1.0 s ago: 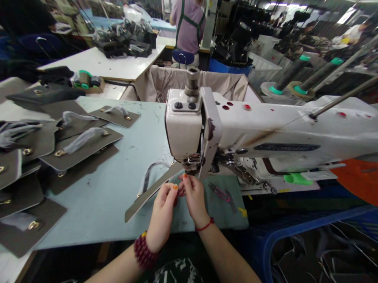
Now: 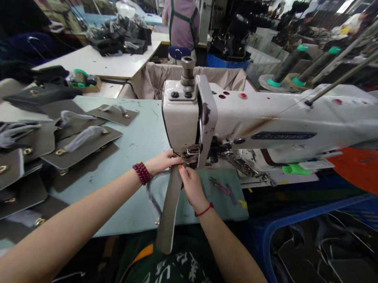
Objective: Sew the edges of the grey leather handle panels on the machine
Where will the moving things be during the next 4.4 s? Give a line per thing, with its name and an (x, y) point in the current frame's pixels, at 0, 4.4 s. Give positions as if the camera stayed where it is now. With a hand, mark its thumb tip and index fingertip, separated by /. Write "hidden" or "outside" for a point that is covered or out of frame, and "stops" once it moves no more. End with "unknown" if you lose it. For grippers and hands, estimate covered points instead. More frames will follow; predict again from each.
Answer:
grey leather panel with wrapped handle: (169, 206) (155, 156)
grey leather panel with wrapped handle: (82, 145) (136, 265)
left hand: (186, 160)/(185, 159) (113, 240)/(122, 221)
right hand: (181, 166)/(182, 178) (171, 239)/(166, 225)

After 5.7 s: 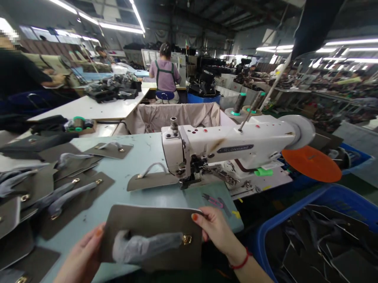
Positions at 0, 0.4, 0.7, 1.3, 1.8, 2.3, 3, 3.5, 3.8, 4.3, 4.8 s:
grey leather panel with wrapped handle: (154, 237) (145, 211) (146, 193) (161, 176) (163, 177) (162, 176) (158, 175) (154, 175) (151, 181) (162, 202) (159, 201)
right hand: (192, 215)/(198, 227) (174, 207)/(170, 216) (174, 198)/(176, 214) (180, 184)/(177, 194) (177, 186)/(174, 195) (177, 184)/(174, 194) (177, 182)/(170, 192) (175, 181)/(169, 191) (176, 182)/(172, 195) (183, 183)/(187, 194) (215, 199)/(211, 199)

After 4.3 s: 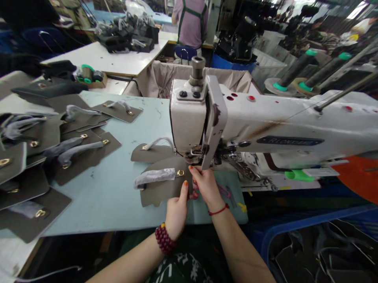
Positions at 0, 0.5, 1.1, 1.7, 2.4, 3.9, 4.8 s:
grey leather panel with wrapped handle: (153, 153) (159, 150) (103, 156) hidden hidden hidden hidden
grey leather panel with wrapped handle: (165, 182) (162, 180) (162, 180) (162, 180) (166, 179) (154, 174) (161, 171)
pink thread snips: (224, 191) (220, 185) (168, 157) (219, 182) (222, 188) stops
left hand: (189, 185)/(196, 198) (164, 146)/(163, 134) (108, 145)/(112, 139) (154, 145)/(158, 141) (149, 201)/(157, 191) (178, 174)/(186, 164) (170, 173)/(174, 162)
right hand: (192, 167)/(195, 179) (224, 189)/(219, 187) (175, 165)/(177, 167) (219, 187)/(217, 182) (188, 170)/(182, 173) (185, 170)/(179, 170) (186, 174)/(179, 175)

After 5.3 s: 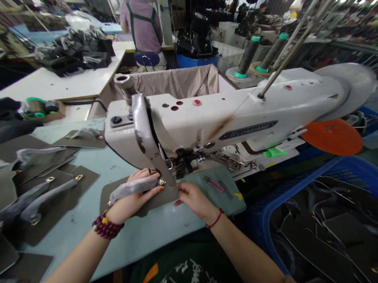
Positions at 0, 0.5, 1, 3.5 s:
left hand: (160, 188)/(160, 177) (159, 186)/(160, 174) (160, 187)/(161, 174) (169, 179)/(169, 191)
right hand: (172, 192)/(167, 193) (180, 187)/(175, 196) (175, 191)/(174, 198) (178, 172)/(176, 182)

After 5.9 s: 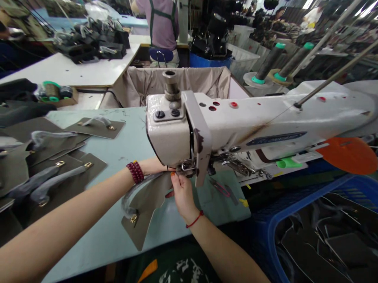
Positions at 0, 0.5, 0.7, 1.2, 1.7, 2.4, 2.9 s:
grey leather panel with wrapped handle: (148, 206) (188, 221) (190, 218) (185, 218) (185, 225) (180, 209) (177, 197)
right hand: (173, 174)/(172, 185) (182, 177)/(185, 187) (182, 177)/(186, 187) (187, 194)/(183, 203) (190, 202)/(190, 213) (185, 185)/(184, 195) (183, 175)/(180, 182)

